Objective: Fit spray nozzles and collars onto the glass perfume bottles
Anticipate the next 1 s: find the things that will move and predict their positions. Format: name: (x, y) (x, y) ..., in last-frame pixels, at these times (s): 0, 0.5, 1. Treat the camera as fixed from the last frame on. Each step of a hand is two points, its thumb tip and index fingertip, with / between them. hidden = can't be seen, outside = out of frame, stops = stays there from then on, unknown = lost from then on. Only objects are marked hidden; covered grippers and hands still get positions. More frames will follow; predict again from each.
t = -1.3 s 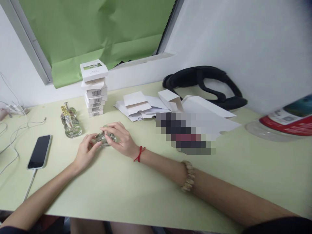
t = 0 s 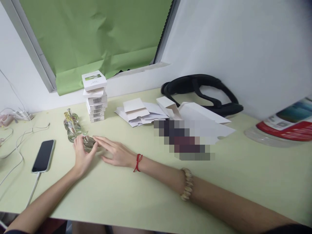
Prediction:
clear glass perfume bottle: (88, 143) (75, 134) (74, 130)
left hand: (95, 142)/(88, 135) (83, 134)/(67, 127) (82, 131)/(65, 122)
right hand: (101, 154)/(93, 137) (101, 153)/(96, 143) (101, 153)/(96, 146)

